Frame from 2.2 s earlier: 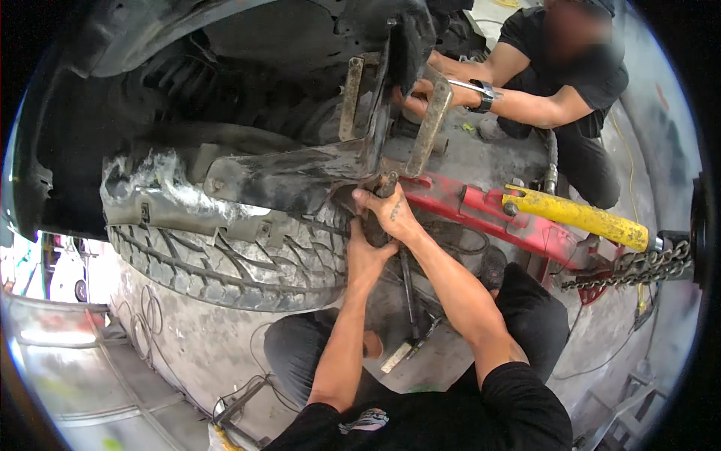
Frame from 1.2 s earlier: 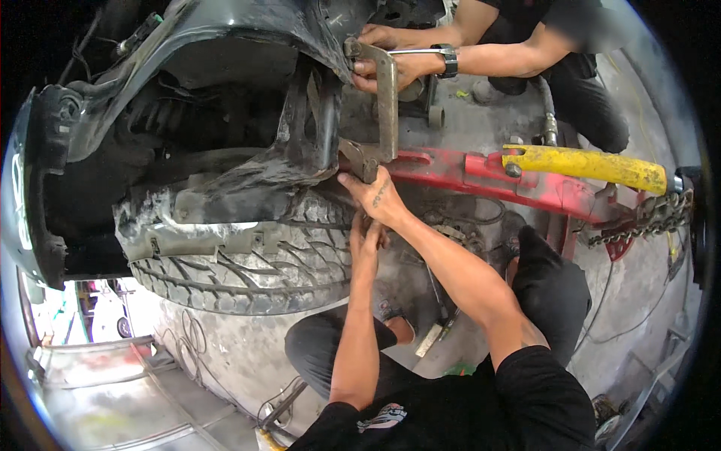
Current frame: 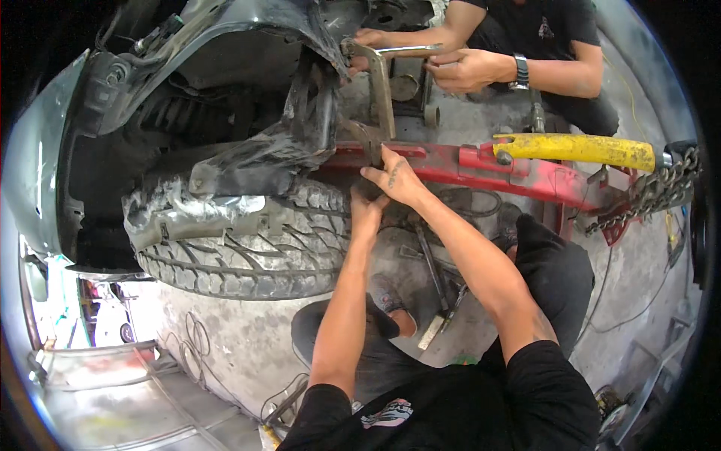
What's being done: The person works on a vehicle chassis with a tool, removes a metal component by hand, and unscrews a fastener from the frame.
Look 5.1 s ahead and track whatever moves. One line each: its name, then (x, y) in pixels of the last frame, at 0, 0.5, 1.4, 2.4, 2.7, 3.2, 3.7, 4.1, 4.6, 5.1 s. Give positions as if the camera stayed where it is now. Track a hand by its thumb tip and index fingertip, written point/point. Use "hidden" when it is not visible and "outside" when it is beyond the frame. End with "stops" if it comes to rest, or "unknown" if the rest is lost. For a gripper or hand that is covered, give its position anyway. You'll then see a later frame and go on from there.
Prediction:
black slotted metal mounting bracket: (293, 135) (293, 135) (293, 135) (290, 146) (291, 147) (297, 143) (294, 142) (293, 144) (307, 137) (323, 131)
silver wrench: (406, 48) (406, 48) (400, 48) (393, 39) hidden hidden hidden hidden hidden hidden
left hand: (387, 188)/(376, 176) (399, 173)/(387, 165) (401, 183)/(381, 169) (321, 164)/(344, 170) (311, 164)/(334, 167) (311, 164)/(335, 167) (310, 164)/(333, 174) (314, 165)/(330, 182) (331, 157)/(345, 176) (342, 154)/(354, 165)
right hand: (370, 169)/(370, 150) (390, 126)/(381, 114) (398, 42)/(391, 43) (409, 55)/(390, 41) (400, 51)/(387, 40) (393, 50)/(384, 41) (394, 51)/(386, 43) (399, 55)/(384, 43) (403, 50)/(399, 40) (416, 52)/(415, 43)

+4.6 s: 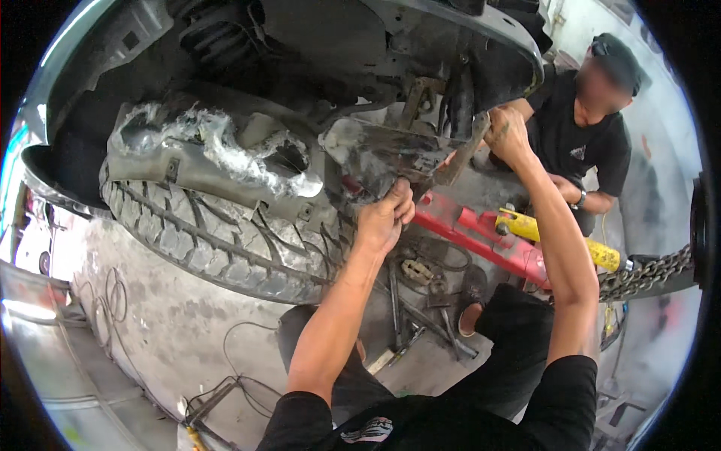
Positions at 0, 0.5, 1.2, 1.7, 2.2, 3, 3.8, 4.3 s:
rusty angled steel bracket: (457, 163) (457, 163) (457, 163) (457, 163) (457, 163) (457, 163) (416, 161) (402, 160)
black slotted metal mounting bracket: (415, 152) (420, 153) (390, 149) (384, 147) (392, 148) (403, 145) stops
silver wrench: hidden hidden hidden (453, 89) (456, 88) hidden (480, 110) (480, 110)
left hand: (400, 177)/(395, 198) (401, 177)/(403, 191) (380, 179)/(385, 193) (375, 174)/(373, 199) (377, 174)/(383, 194) outside (421, 219)/(413, 213) (419, 195)/(395, 186)
right hand: (480, 114)/(479, 104) (480, 118)/(482, 110) (466, 114)/(461, 100) (467, 115)/(460, 97) (466, 112)/(457, 94) (482, 119)/(476, 99) (396, 216)/(409, 198) (394, 203)/(400, 198)

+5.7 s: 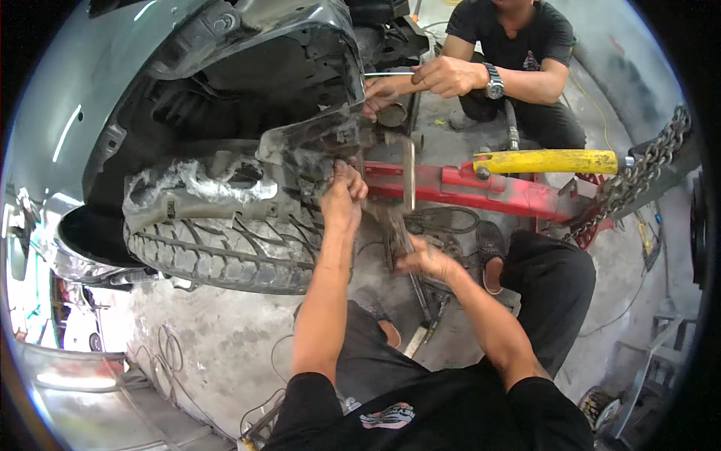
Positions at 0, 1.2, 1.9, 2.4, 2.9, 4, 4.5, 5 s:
rusty angled steel bracket: (397, 205) (428, 263) stops
black slotted metal mounting bracket: (336, 133) (335, 153) (334, 144) (323, 139) (325, 140) (335, 139) (335, 142) (340, 139)
left hand: (337, 156)/(344, 171) (351, 148)/(348, 139) (270, 161)/(278, 164) (310, 66)/(308, 65) (316, 59)/(317, 62) (320, 57)/(319, 57) (321, 63)/(322, 52) (333, 60)/(329, 51)
right hand: (401, 263)/(393, 228) (436, 230)/(440, 219) (365, 107)/(340, 110) (346, 116)/(332, 114) (347, 114)/(333, 113) (352, 111)/(364, 79) stops

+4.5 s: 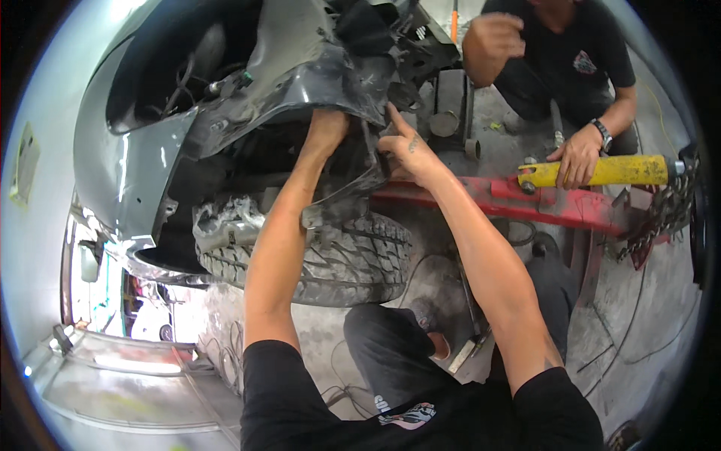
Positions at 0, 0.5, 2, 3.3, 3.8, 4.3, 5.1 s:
black slotted metal mounting bracket: (366, 175) (370, 173) (365, 172) (393, 263) (427, 316) (449, 311) (437, 336)
left hand: (346, 97)/(347, 84) (354, 94)/(352, 83) (346, 91)/(351, 85) (341, 212)/(358, 205) (387, 275)/(400, 284) (413, 277)/(426, 288) (395, 314)/(409, 319)
right hand: (383, 142)/(392, 104) (381, 140)/(394, 105) (378, 154)/(388, 117) (427, 239)/(412, 204) (454, 294)/(448, 263) (467, 289)/(457, 263) (477, 320)/(471, 288)

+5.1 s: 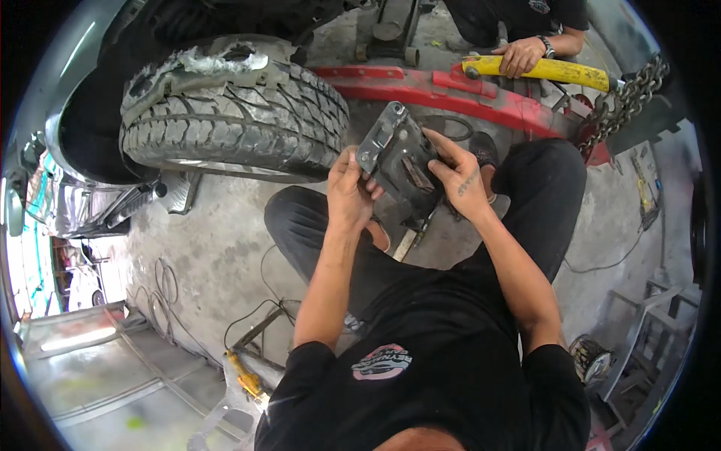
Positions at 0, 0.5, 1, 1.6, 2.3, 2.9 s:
black slotted metal mounting bracket: (403, 160) (414, 165) (477, 195) (484, 123) (472, 171) (479, 166)
short metal bolt: (363, 175) (358, 161) (386, 189) (358, 164) (376, 179) (435, 184)
left hand: (350, 147)/(364, 157) (346, 152)/(361, 155) (378, 175)/(392, 165) (352, 154)/(361, 141) (377, 171)/(384, 164) (435, 187)/(441, 165)
right hand: (436, 163)/(426, 131) (444, 168)/(440, 136) (476, 165)/(453, 155) (497, 101)/(494, 90) (477, 186)/(474, 174) (440, 168)/(424, 169)

